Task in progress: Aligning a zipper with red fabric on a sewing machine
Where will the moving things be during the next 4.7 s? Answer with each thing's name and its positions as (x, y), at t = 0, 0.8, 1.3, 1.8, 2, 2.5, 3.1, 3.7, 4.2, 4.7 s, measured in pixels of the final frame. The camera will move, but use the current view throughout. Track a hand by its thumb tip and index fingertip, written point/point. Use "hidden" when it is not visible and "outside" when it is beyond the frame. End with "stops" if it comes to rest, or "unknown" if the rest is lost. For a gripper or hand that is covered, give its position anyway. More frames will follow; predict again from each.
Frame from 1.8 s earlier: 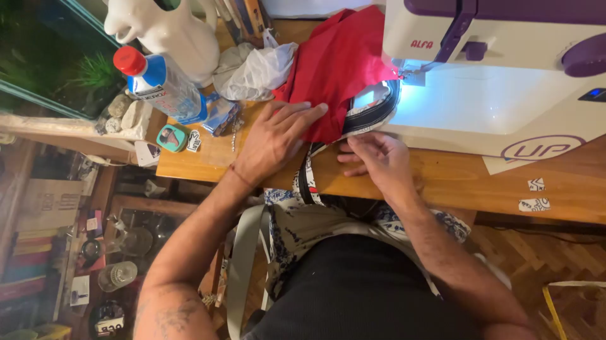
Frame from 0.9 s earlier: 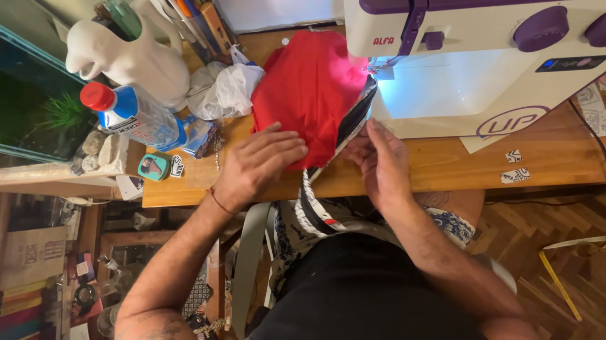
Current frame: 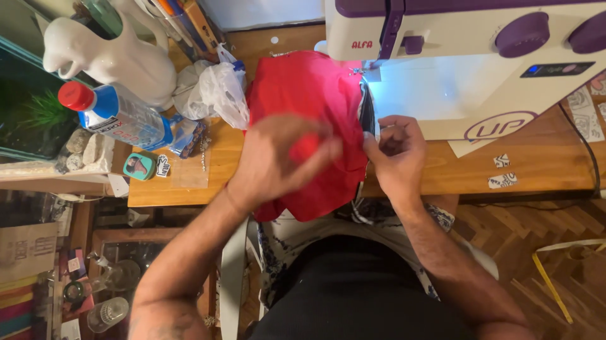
red fabric: (305, 113) (242, 212) (185, 211) (199, 237) (227, 208) (292, 101) (309, 126) (311, 137) (321, 142) (327, 120)
black zipper with patterned trim: (369, 137) hidden hidden hidden hidden hidden (350, 176) (369, 107) (363, 114) (378, 113)
left hand: (334, 150)/(331, 136) (214, 146)/(207, 147) unknown
right hand: (366, 135)/(381, 123) (253, 177)/(252, 142) (210, 222)/(196, 209) (210, 243)/(213, 209) (238, 190)/(245, 150) (314, 113)/(342, 85) (327, 115)/(351, 85) (383, 112)/(381, 126) (356, 112)/(366, 121) (383, 98)/(386, 101)

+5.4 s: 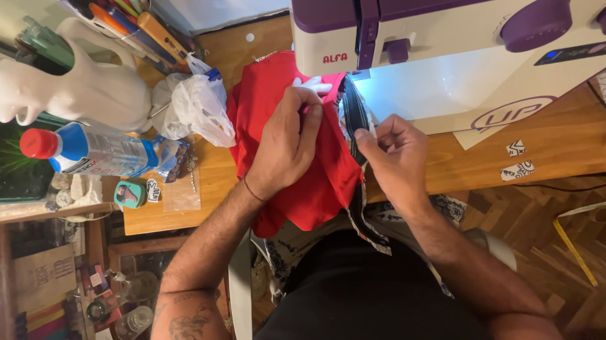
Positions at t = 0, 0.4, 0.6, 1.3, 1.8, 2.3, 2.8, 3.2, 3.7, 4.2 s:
red fabric: (320, 161) (312, 172) (310, 174) (306, 177) (307, 177) (311, 172) (304, 163) (299, 154) (288, 147) (288, 145)
black zipper with patterned trim: (360, 146) (345, 154) (340, 161) (337, 155) (339, 148) (338, 156) (339, 154) (337, 151) (338, 154) (342, 153)
left hand: (315, 110)/(319, 103) (322, 106)/(326, 101) (323, 106)/(326, 100) (340, 102)/(332, 86) (342, 93)/(334, 83) (341, 84)/(321, 93) (340, 85)/(325, 76) (316, 86)/(319, 77) (302, 83)/(296, 93) (321, 82)/(322, 84)
right hand: (357, 133)/(367, 143) (338, 136)/(358, 144) (332, 141)/(340, 128) (331, 149)/(333, 143) (333, 149)/(336, 143) (372, 125)/(373, 123) (348, 123)/(348, 104) (350, 137)/(338, 115) (344, 131)/(340, 122) (345, 127)/(338, 126)

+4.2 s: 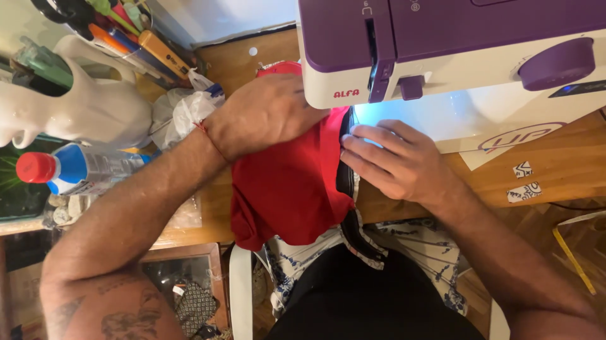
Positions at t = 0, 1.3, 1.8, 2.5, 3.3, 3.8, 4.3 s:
red fabric: (292, 170) (297, 170) (302, 177) (307, 184) (302, 184) (293, 194) (292, 196)
left hand: (327, 107)/(327, 108) (314, 110)/(314, 103) (338, 123)/(339, 115) (336, 108)/(339, 113) (340, 119)/(336, 132) (337, 131)/(335, 131) (333, 132)/(331, 129)
right hand: (351, 155)/(344, 152) (366, 168)/(347, 159) (357, 162)/(342, 155) (357, 161)/(340, 157) (354, 164)/(337, 162) (339, 165)/(332, 158) (339, 166)/(333, 160)

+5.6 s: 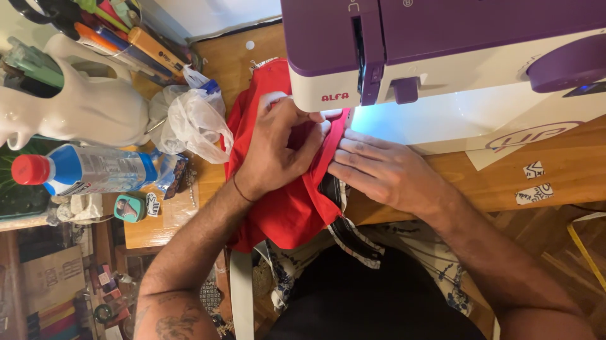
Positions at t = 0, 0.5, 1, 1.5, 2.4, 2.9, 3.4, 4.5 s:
red fabric: (289, 194) (283, 207) (263, 166) (262, 164) (293, 201) (294, 208) (292, 215) (290, 214)
black zipper with patterned trim: (333, 189) (331, 191) (343, 235) (340, 207) (352, 192) (358, 194) (360, 200) (356, 193)
left hand: (320, 125)/(314, 119) (332, 133)/(337, 123) (358, 163)/(343, 135) (347, 149)/(327, 125) (349, 161)/(343, 122) (357, 199)/(346, 117) (357, 197)/(348, 120) (355, 185)/(341, 125)
right hand: (339, 172)/(325, 167) (340, 171)/(323, 168) (343, 168)/(340, 171) (341, 170)/(338, 175) (364, 159)/(347, 173) (368, 155)/(353, 170) (367, 169)/(359, 175) (395, 80)/(400, 92)

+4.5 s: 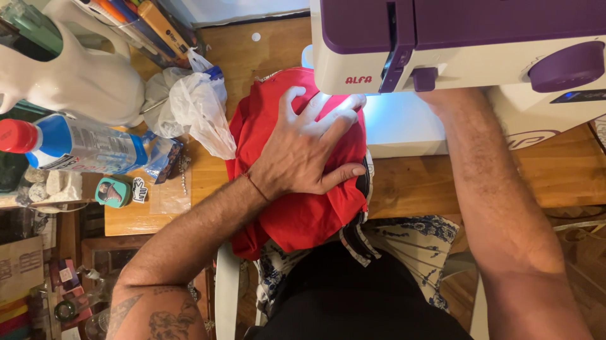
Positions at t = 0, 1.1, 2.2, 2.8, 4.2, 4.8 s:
red fabric: (298, 198) (302, 193) (299, 198) (304, 189) (302, 130) (301, 133)
black zipper with patterned trim: (365, 181) (364, 178) (365, 178) (366, 175) (369, 173) (352, 182)
left hand: (367, 172)/(354, 115) (364, 166)/(357, 109) (355, 154)/(348, 113) (349, 130)/(346, 100) (375, 181)/(349, 158) (340, 162)/(335, 151)
right hand: (404, 80)/(406, 91) (350, 179)/(355, 146) (359, 185)/(357, 142) (359, 183)/(355, 139) (393, 168)/(394, 162) (351, 167)/(360, 172)

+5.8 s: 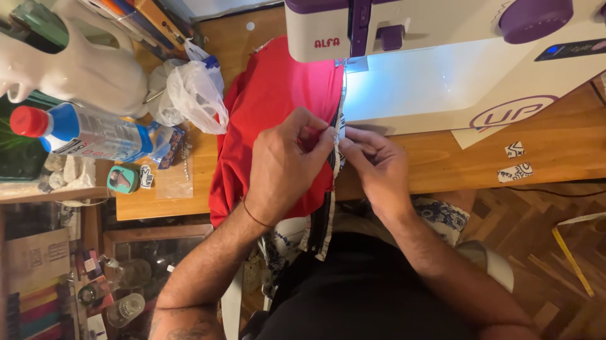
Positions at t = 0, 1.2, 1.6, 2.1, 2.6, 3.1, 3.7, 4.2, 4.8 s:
red fabric: (279, 113) (277, 106) (290, 161) (287, 157) (279, 103) (283, 111) (268, 103) stops
black zipper with patterned trim: (336, 156) (344, 157) (343, 151) (344, 149) (344, 141) stops
left hand: (331, 133)/(324, 126) (340, 129)/(337, 118) (323, 104)/(343, 88) (342, 103)/(350, 95) (334, 128)/(324, 136) (336, 131)/(329, 140) (333, 121)/(337, 104) (335, 119)/(333, 114) (341, 117)/(334, 110)
right hand: (339, 139)/(341, 128) (343, 132)/(339, 130) (339, 134)/(338, 126) (338, 133)/(336, 134) (340, 134)/(339, 134) (337, 135)/(337, 133) (341, 135)/(339, 138) stops

